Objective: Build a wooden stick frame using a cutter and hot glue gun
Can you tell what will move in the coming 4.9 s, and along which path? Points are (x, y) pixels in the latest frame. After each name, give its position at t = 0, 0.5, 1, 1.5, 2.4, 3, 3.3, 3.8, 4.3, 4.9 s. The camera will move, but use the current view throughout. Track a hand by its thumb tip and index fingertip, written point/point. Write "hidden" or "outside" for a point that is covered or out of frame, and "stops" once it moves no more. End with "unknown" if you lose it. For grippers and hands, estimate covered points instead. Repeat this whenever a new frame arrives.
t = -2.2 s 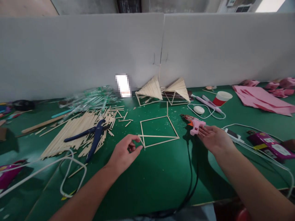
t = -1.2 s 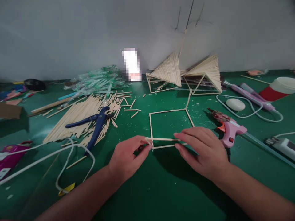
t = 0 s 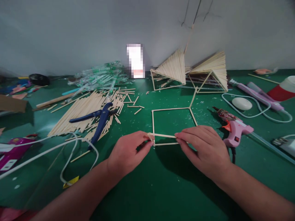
left hand: (150, 142)/(153, 141) (151, 142)/(154, 141) (151, 142)/(155, 142) (151, 142)/(155, 141) (151, 142)/(154, 143) (150, 141)/(150, 143) (148, 144)/(152, 143) (149, 143)/(152, 144) (150, 141)/(152, 143) (145, 141)/(147, 143)
right hand: (180, 139)/(176, 137) (180, 139)/(176, 137) (180, 138)/(177, 137) (180, 138)/(177, 138) (215, 125)/(211, 125) (206, 134)/(199, 132) (206, 133)/(200, 131) (206, 133)/(199, 131) (209, 127)/(204, 126) (207, 130)/(201, 127)

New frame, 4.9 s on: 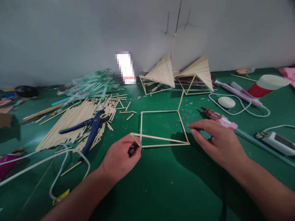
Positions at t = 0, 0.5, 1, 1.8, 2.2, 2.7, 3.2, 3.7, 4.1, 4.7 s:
wooden stick frame: (163, 128) (163, 126) (160, 123) (155, 127) (159, 125) (166, 132) (164, 130) (164, 132) (164, 133) (161, 125)
left hand: (138, 147)/(140, 148) (138, 146)/(141, 147) (145, 151)/(147, 150) (130, 135)/(130, 128) (136, 137)/(138, 133) (127, 133)/(126, 132) (67, 124)/(66, 120) (62, 139)/(60, 140) (58, 136)/(58, 139) (55, 137)/(54, 140)
right hand: (194, 131)/(189, 128) (166, 182)/(153, 170) (163, 165)/(151, 145) (170, 155)/(164, 150) (177, 145)/(176, 145) (191, 132)/(187, 131) (188, 132)/(185, 123) (190, 128)/(189, 121) (190, 129)/(188, 123) (186, 128)/(193, 110)

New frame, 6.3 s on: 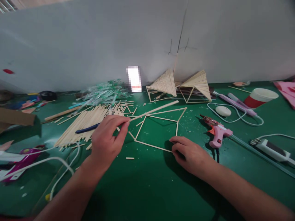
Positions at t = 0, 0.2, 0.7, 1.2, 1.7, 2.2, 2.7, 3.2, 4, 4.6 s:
long wooden stick: (153, 111) (160, 122) (155, 136) (154, 138) (157, 143) (189, 143) (177, 150) (152, 141) stops
left hand: (127, 125)/(130, 121) (132, 128)/(136, 124) (138, 134)/(143, 131) (133, 134)/(130, 122) (134, 138)/(137, 134) (125, 140)/(128, 132) (137, 147)/(145, 143) (131, 135)/(133, 129) (129, 133)/(133, 129) (129, 132)/(132, 129)
right hand: (175, 152)/(173, 155) (180, 144)/(177, 140) (181, 144)/(176, 140) (179, 148)/(176, 150) (181, 147)/(179, 149) (203, 132)/(202, 134) (182, 158)/(175, 154) (171, 152)/(167, 151) (169, 149)/(165, 150) (169, 149)/(164, 151)

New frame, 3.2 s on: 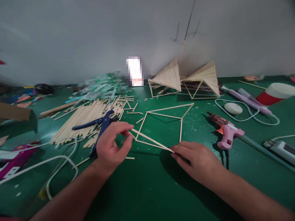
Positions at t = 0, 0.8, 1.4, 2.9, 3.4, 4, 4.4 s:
left hand: (130, 134)/(133, 128) (128, 132)/(133, 128) (129, 131)/(132, 128) (129, 129)/(131, 128) (128, 126)/(128, 124) stops
right hand: (176, 153)/(171, 152) (173, 150)/(168, 150) (173, 150)/(168, 151) (179, 153)/(174, 152) (185, 153)/(176, 154) (184, 151)/(175, 150) (184, 149)/(175, 149)

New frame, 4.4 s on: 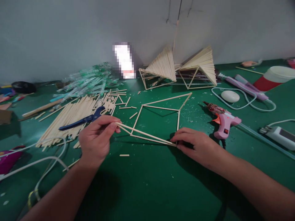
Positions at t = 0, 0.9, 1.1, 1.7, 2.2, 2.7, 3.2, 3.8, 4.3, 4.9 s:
pink hot glue gun: (224, 118) (224, 118) (224, 118) (224, 118) (225, 119) (221, 120) hidden hidden (222, 127) (227, 146)
right hand: (180, 143)/(171, 143) (180, 143)/(171, 144) (180, 144)/(171, 144) (189, 134)/(184, 130) (216, 132)/(220, 135) (229, 123)/(229, 123) unknown

